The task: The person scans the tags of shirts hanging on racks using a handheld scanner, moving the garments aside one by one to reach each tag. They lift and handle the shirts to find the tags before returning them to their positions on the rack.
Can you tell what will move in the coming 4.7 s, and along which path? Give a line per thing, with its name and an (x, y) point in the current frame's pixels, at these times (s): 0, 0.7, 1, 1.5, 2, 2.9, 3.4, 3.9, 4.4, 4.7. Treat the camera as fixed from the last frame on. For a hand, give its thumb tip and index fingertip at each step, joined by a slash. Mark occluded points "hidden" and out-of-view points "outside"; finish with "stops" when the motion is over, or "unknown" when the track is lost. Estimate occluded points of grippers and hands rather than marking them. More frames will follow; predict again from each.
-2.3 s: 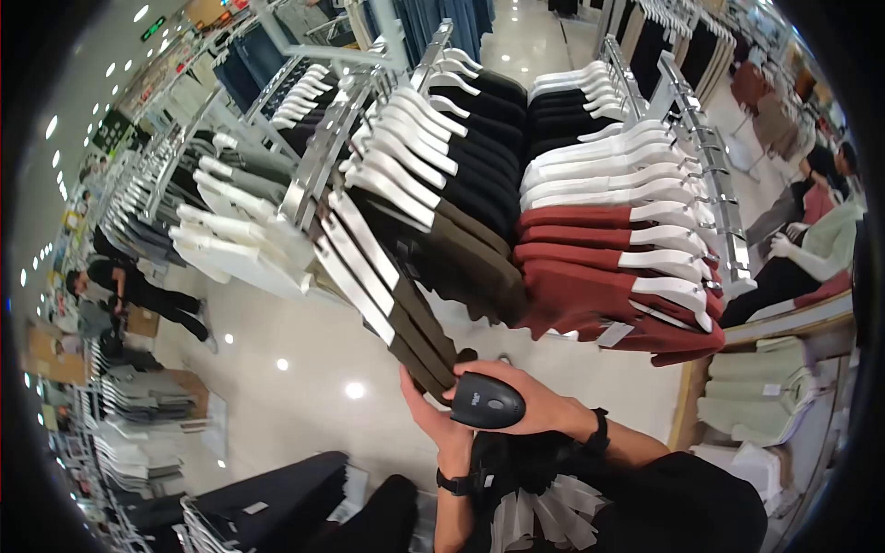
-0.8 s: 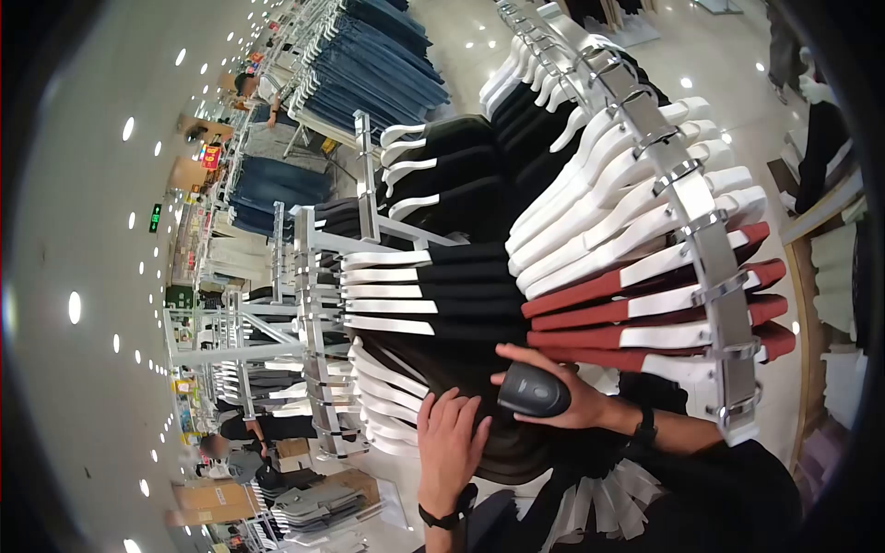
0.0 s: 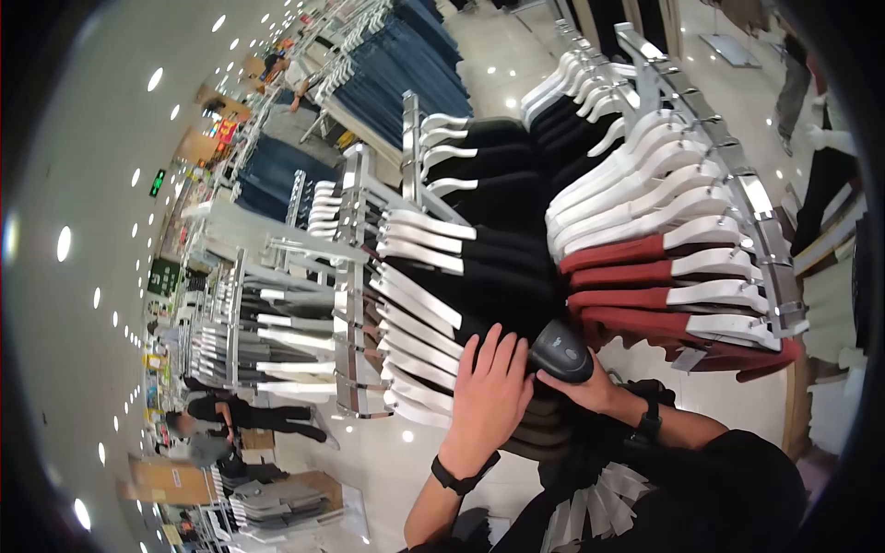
black handheld barcode scanner: (560, 353) (560, 311) (561, 341) (563, 357) (592, 360) (556, 436) (561, 423) (555, 408) (552, 403) (559, 435)
brown shirt on white hanger: (532, 452) (532, 452) (532, 452) (532, 452) (481, 433) (499, 436) (503, 430) stops
brown shirt on white hanger: (536, 438) (536, 438) (536, 438) (536, 438) (491, 413) (495, 418) (495, 418) (505, 378) (506, 370) (507, 370)
brown shirt on white hanger: (541, 411) (548, 419) (553, 420) (569, 417) (497, 364) stops
brown shirt on white hanger: (541, 395) (546, 398) (548, 400) (552, 398) (501, 331) stops
black shirt on white hanger: (484, 335) (491, 330) (484, 327) (496, 325) (508, 308) stops
left hand: (527, 377)/(526, 342) (530, 381)/(528, 345) (525, 370)/(524, 325) (533, 371)/(531, 337) (563, 431)/(552, 392) (521, 453)/(468, 443) (477, 430)/(417, 422) (490, 419)/(444, 403) (497, 435)/(461, 418) (499, 432)/(459, 415)
right hand: (538, 375)/(539, 352) (544, 334)/(544, 290) (540, 369)/(529, 341) (543, 386)/(534, 359) (565, 389)/(555, 359) (559, 461)/(523, 416) (562, 450)/(530, 400) (562, 426)/(529, 387) (559, 417)/(533, 380) (562, 446)/(530, 409)

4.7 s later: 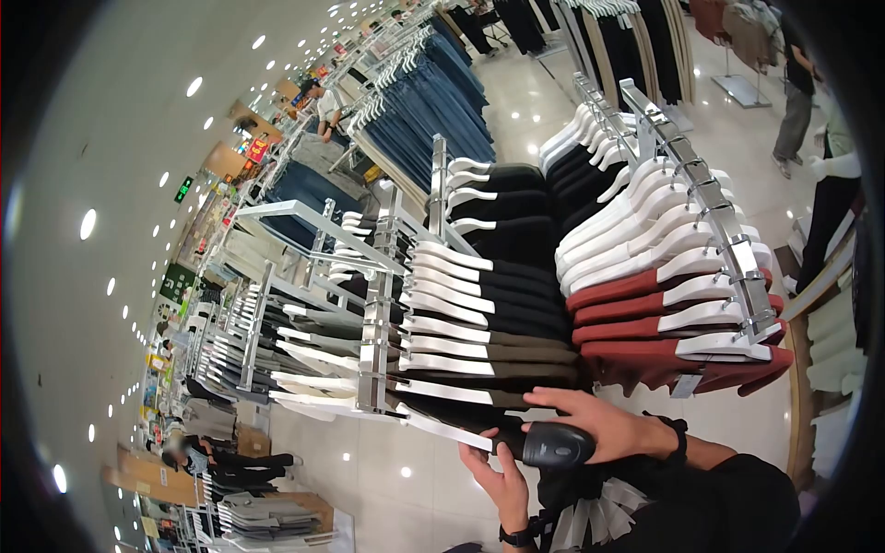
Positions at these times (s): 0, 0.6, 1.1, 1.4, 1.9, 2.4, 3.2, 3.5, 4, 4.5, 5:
black handheld barcode scanner: (557, 447) (539, 475) (552, 428) (546, 436) (527, 449) (476, 457) (429, 445) (437, 438) (457, 426) (455, 423) (454, 433)
brown shirt on white hanger: (509, 445) (503, 447) (511, 409) (507, 411) (477, 418) (435, 435) (393, 438) (405, 436) (411, 437) (407, 430) (406, 439)
brown shirt on white hanger: (512, 400) (512, 400) (512, 400) (512, 400) (512, 400) (512, 400) (426, 398) (433, 411) (427, 410) (409, 398) (410, 413)
brown shirt on white hanger: (519, 371) (519, 371) (519, 371) (519, 371) (519, 371) (519, 371) (519, 371) (519, 371) (519, 371) (438, 364) (421, 393)
left hand: (502, 446)/(465, 428) (494, 464)/(442, 457) (505, 461)/(452, 448) (463, 451)/(412, 436) (436, 413)/(404, 396) (437, 432)/(419, 425) (391, 401)/(383, 383) (402, 409)/(398, 402) (398, 413)/(389, 404) (386, 386)/(380, 369) (380, 413)/(382, 405)
right hand: (560, 458)/(532, 420) (549, 497)/(517, 462) (555, 452)/(534, 411) (545, 453)/(531, 420) (529, 461)/(511, 431) (460, 470)/(449, 437) (413, 445)/(413, 421) (421, 433)/(421, 414) (436, 416)/(445, 404) (433, 417)/(442, 396) (434, 423)/(444, 399)

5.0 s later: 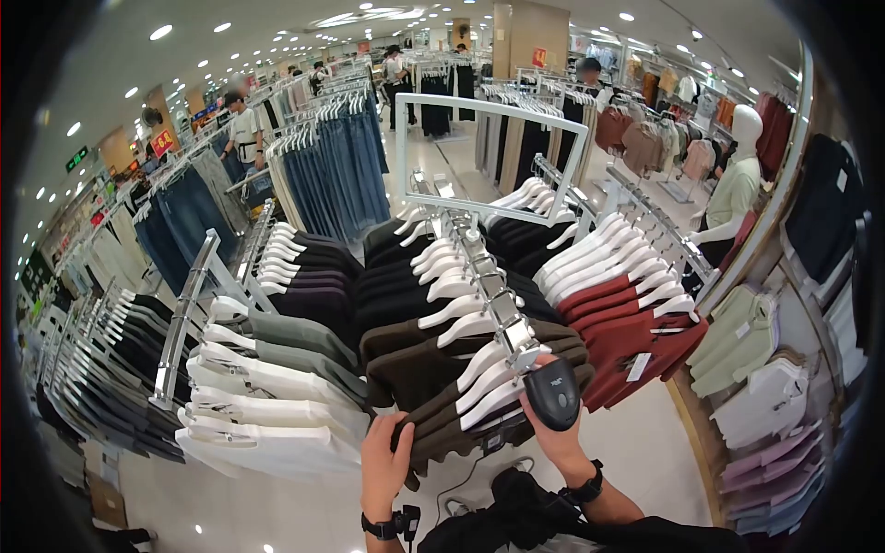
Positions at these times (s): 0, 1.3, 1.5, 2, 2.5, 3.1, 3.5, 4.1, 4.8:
black handheld barcode scanner: (552, 394) (523, 406) (524, 407) (540, 408) (546, 407) stops
brown shirt on white hanger: (459, 412) (449, 405) (449, 405) (456, 418) (457, 421) (456, 417) (456, 421) (459, 427) (466, 429)
brown shirt on white hanger: (436, 358) (433, 353) (439, 376) (447, 384) (447, 387) (444, 385) (445, 386) (430, 366) (430, 366)
brown shirt on white hanger: (419, 333) (416, 334) (426, 361) (435, 374) (435, 377) (432, 374) (430, 374) (415, 346) (415, 346)
left hand: (411, 425)/(405, 417) (422, 363)/(398, 326) (427, 376)/(408, 361) (439, 406)/(417, 373) (438, 425)/(420, 388) (434, 427)/(423, 396) (436, 430)/(423, 400) (447, 452)/(423, 420) (466, 479)/(437, 447)
right hand: (517, 400)/(535, 364) (502, 414)/(509, 375) (503, 409)/(523, 362) (523, 412)/(537, 365) (524, 412)/(537, 368) (523, 412)/(537, 366) (525, 410)/(538, 367) (528, 409)/(539, 367) (533, 406)/(545, 364)

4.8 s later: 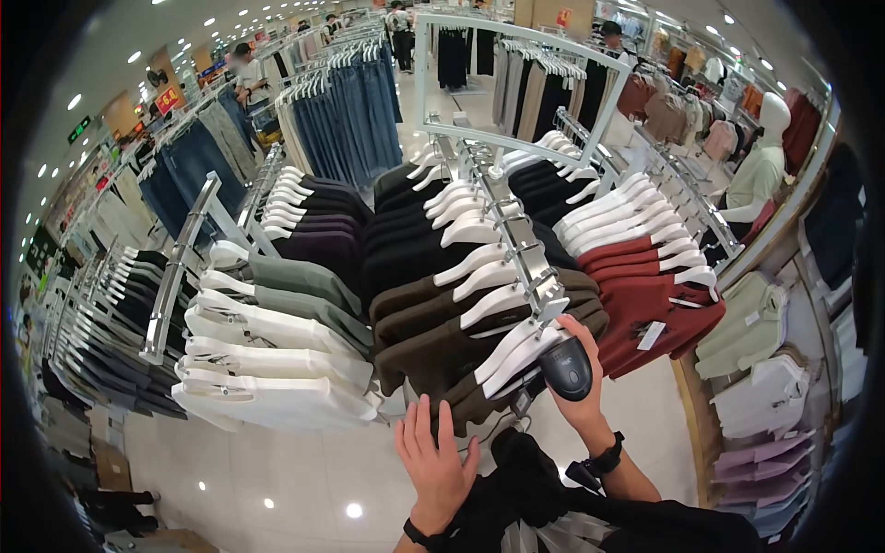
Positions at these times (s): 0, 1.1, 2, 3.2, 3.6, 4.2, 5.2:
black handheld barcode scanner: (566, 369) (562, 371) (558, 374) (600, 379) (600, 374) (593, 402) (432, 405)
brown shirt on white hanger: (498, 405) (493, 408) (482, 409) (452, 436) (431, 421) (440, 410) (421, 417)
brown shirt on white hanger: (476, 386) (447, 368) (447, 368) (447, 368) (423, 382) (444, 397) (416, 415)
left hand: (472, 441)/(444, 405) (444, 426)/(437, 405) (426, 423)/(414, 413) (370, 395)/(377, 348) (386, 390)/(392, 376) (382, 423)/(395, 413) (402, 443)/(410, 416)
right hand: (548, 366)/(565, 320) (545, 375)/(566, 333) (542, 372)/(563, 334) (582, 355)/(581, 352) (575, 355)/(572, 351) (575, 379)/(568, 383) (426, 425)/(432, 366)

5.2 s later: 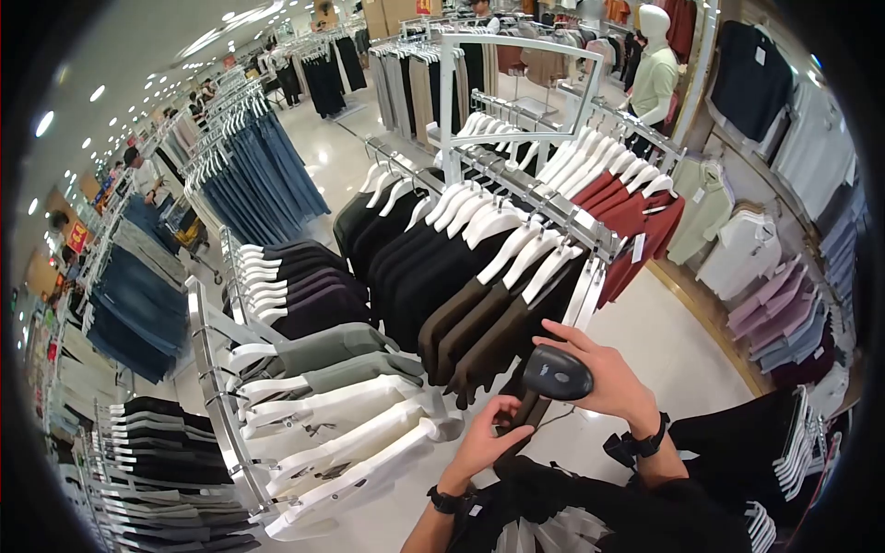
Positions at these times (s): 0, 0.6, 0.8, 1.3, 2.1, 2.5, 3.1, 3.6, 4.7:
black handheld barcode scanner: (557, 375) (547, 384) (545, 381) (551, 385) (562, 398) (561, 397) (564, 401) stops
brown shirt on white hanger: (542, 394) (553, 363) (558, 361) (566, 358) (583, 370) (577, 362) (570, 369) (563, 368) (559, 373)
brown shirt on white hanger: (530, 398) (552, 337) (556, 336) (554, 336) (565, 349) (564, 343) (557, 349) (552, 348) (545, 352)
brown shirt on white hanger: (509, 329) (509, 329) (509, 329) (524, 348) (548, 341) (549, 338) (546, 338) (541, 337) (533, 343)
brown shirt on white hanger: (484, 311) (484, 311) (484, 311) (484, 311) (484, 311) (496, 317) (533, 335) (512, 324) (492, 316)
brown shirt on white hanger: (460, 301) (460, 301) (460, 301) (460, 301) (460, 301) (460, 301) (460, 301) (494, 322) (466, 305)
left hand: (531, 428)/(520, 405) (506, 405)/(491, 385) (495, 364)/(471, 331) (506, 392)/(494, 378) (527, 411)/(527, 390) (479, 359)/(460, 339) (516, 380)/(505, 361) (503, 352)/(477, 326) (463, 451)/(436, 433)
right hand: (558, 395)/(542, 344) (562, 392)/(542, 365) (561, 391)/(541, 362) (555, 392)/(535, 361) (564, 405)/(536, 380) (565, 405)/(537, 382) stops

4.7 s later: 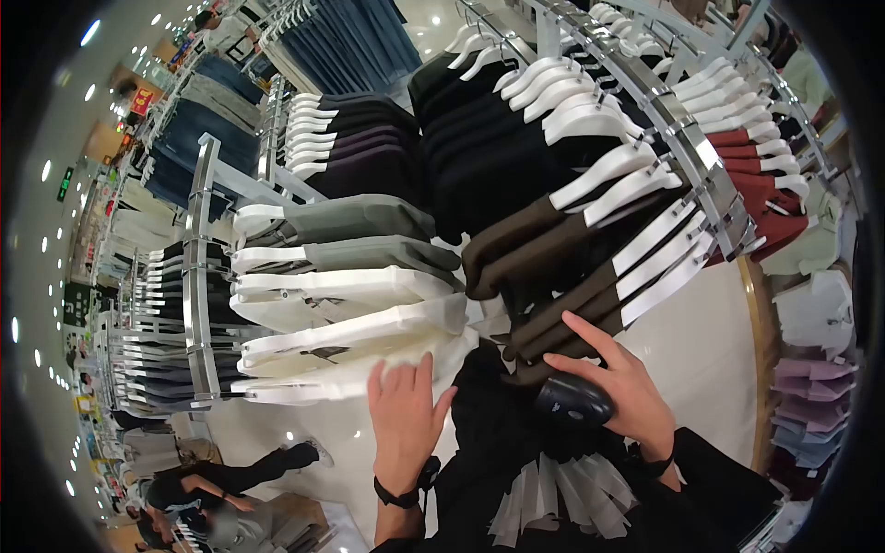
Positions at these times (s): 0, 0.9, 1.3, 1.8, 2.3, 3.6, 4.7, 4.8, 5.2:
black handheld barcode scanner: (574, 400) (551, 414) (449, 361) (410, 447) (440, 455) (477, 341) (413, 407) (399, 403) (381, 426)
brown shirt on white hanger: (602, 335) (591, 321) (598, 311) (598, 311) (598, 311) hidden hidden hidden hidden
brown shirt on white hanger: (595, 310) (578, 297) (578, 297) (578, 297) (578, 297) hidden hidden hidden hidden
brown shirt on white hanger: (586, 292) (567, 263) (567, 263) (567, 263) (567, 263) hidden hidden hidden hidden
white shirt on white hanger: (332, 387) (342, 409) (326, 421) (304, 432) (303, 455) (252, 377) (252, 383) (244, 380) (234, 369)
white shirt on white hanger: (346, 341) (346, 341) (338, 340) (334, 379) (353, 379) (305, 349) (299, 354) (291, 352) (281, 348)
left hand: (449, 387)/(427, 356) (444, 443)/(422, 433) (442, 467)/(420, 459) (385, 497)/(388, 493) (372, 530)/(369, 526) (259, 393)/(235, 371) (257, 393)/(262, 384) (253, 387)/(256, 379) (244, 375)/(244, 369)
right hand: (569, 397)/(555, 360) (546, 411)/(538, 370) (436, 382)/(435, 335) (404, 464)/(395, 431) (413, 462)/(425, 432) (454, 331)/(468, 309) (403, 390)/(422, 380) (390, 393)/(404, 388) (371, 405)/(399, 399)

